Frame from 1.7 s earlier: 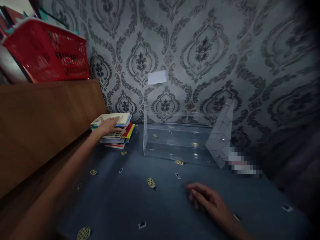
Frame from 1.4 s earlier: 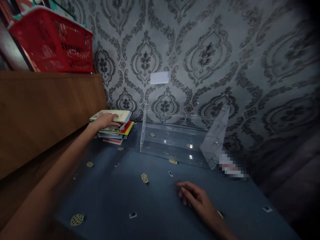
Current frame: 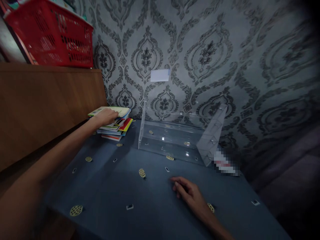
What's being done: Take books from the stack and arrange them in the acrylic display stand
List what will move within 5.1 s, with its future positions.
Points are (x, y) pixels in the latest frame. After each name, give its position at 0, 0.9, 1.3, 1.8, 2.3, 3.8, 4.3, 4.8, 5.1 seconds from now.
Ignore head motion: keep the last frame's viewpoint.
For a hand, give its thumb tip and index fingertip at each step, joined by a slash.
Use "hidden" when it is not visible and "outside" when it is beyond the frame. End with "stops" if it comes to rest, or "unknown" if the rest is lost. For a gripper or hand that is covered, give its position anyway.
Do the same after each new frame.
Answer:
cream and green book: (110, 111) (111, 128) (118, 159) (146, 175) (156, 180) (157, 179) (157, 177) (155, 178) (156, 188)
left hand: (114, 119)/(115, 118) (102, 137)/(108, 129) (104, 168)/(115, 162) (147, 197)/(150, 181) (144, 165)/(149, 160) (138, 157)/(145, 152) (139, 158)/(145, 152) (148, 175)/(149, 165) (145, 172)/(148, 164)
right hand: (173, 182)/(170, 183) (134, 139)/(131, 144) (129, 162)/(130, 160) (163, 185)/(162, 182) (167, 178)/(162, 172) (131, 182)/(128, 172) (125, 194)/(122, 183) (178, 176)/(172, 168) (169, 209)/(172, 184)

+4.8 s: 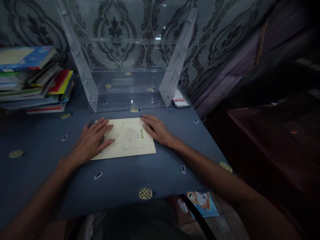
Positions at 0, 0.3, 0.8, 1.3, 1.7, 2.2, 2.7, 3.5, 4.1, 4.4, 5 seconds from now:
cream and green book: (122, 137) (123, 146) (124, 148) (109, 162) (110, 162) (105, 174) (71, 170) (103, 158) (101, 155) stops
left hand: (112, 138)/(112, 126) (107, 137)/(110, 126) (100, 131)/(104, 126) (98, 115)/(98, 116) (120, 180)/(122, 149) (100, 206)/(123, 185) (15, 167)/(12, 153) (95, 127)/(100, 125) (97, 133)/(100, 128) (95, 133)/(100, 129) (103, 147)/(105, 133)
right hand: (143, 125)/(137, 119) (137, 158)/(138, 135) (144, 141)/(144, 137) (124, 167)/(126, 164) (127, 139)/(120, 131) (125, 151)/(122, 141) (122, 180)/(118, 173) (111, 158)/(103, 151) (122, 147)/(117, 132) (116, 210)/(100, 190) (121, 157)/(113, 151)

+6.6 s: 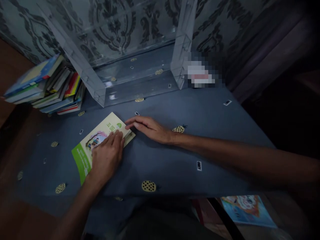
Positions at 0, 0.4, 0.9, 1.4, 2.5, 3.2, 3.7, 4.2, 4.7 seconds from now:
cream and green book: (102, 145) (101, 145) (100, 144) (94, 141) (92, 140) (92, 139) (95, 139) (95, 142) (100, 141)
left hand: (123, 139)/(124, 134) (121, 137)/(121, 135) (118, 153)/(116, 140) (105, 175)/(98, 150) (100, 165)/(105, 158) (103, 166)/(106, 158) (108, 129)/(113, 120) (108, 116)/(113, 111) (100, 116)/(106, 110)
right hand: (132, 123)/(123, 124) (133, 121)/(123, 122) (133, 144)/(129, 143) (120, 120)/(114, 123) (109, 147)/(100, 151) (110, 172)/(111, 170) (112, 177)/(117, 174) (111, 167)/(109, 167) (107, 124)/(103, 116)

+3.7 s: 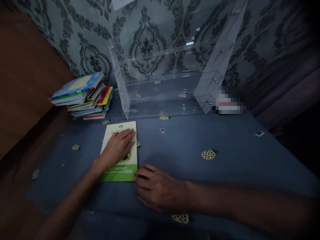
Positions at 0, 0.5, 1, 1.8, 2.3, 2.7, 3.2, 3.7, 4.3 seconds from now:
cream and green book: (120, 150) (119, 152) (120, 152) (118, 151) (116, 151) (116, 151) (120, 150) (132, 150) (149, 144)
left hand: (132, 142)/(136, 133) (132, 129)/(137, 124) (125, 127)/(132, 122) (109, 136)/(111, 129) (106, 135)/(108, 126) (107, 136)/(108, 130) (105, 132)/(107, 130) (112, 128)/(120, 128) (143, 135)/(136, 123)
right hand: (136, 197)/(140, 193) (137, 184)/(133, 183) (130, 136)/(127, 127) (123, 169)/(128, 136) (125, 192)/(126, 147) (125, 187)/(126, 147) (128, 157)/(135, 131) (143, 137)/(139, 140) (168, 131)/(162, 134)

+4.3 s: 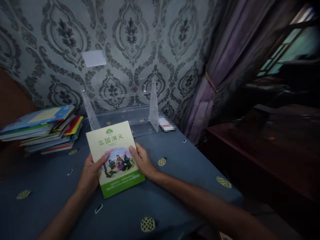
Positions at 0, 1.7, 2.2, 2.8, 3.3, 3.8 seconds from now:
cream and green book: (117, 161) (127, 150) (125, 153) (126, 150) (129, 146) (129, 149)
right hand: (129, 147)/(127, 151) (145, 150)/(142, 151) (145, 151)/(143, 152) (143, 151)/(142, 150) (143, 151)/(141, 147) (142, 152)/(141, 147)

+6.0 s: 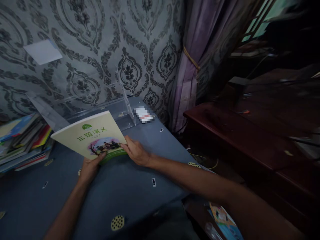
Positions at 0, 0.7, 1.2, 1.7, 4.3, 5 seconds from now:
cream and green book: (98, 142) (102, 142) (110, 138) (103, 126) (92, 54) (92, 58)
left hand: (106, 151)/(102, 141) (95, 146)/(89, 143) (101, 142)/(100, 138) (92, 128)/(87, 121) (84, 59)/(79, 47) (85, 69)/(87, 62)
right hand: (119, 144)/(120, 144) (119, 134)/(115, 131) (124, 134)/(122, 135) (115, 117)/(119, 122) (103, 52)/(106, 53) (107, 58)/(109, 61)

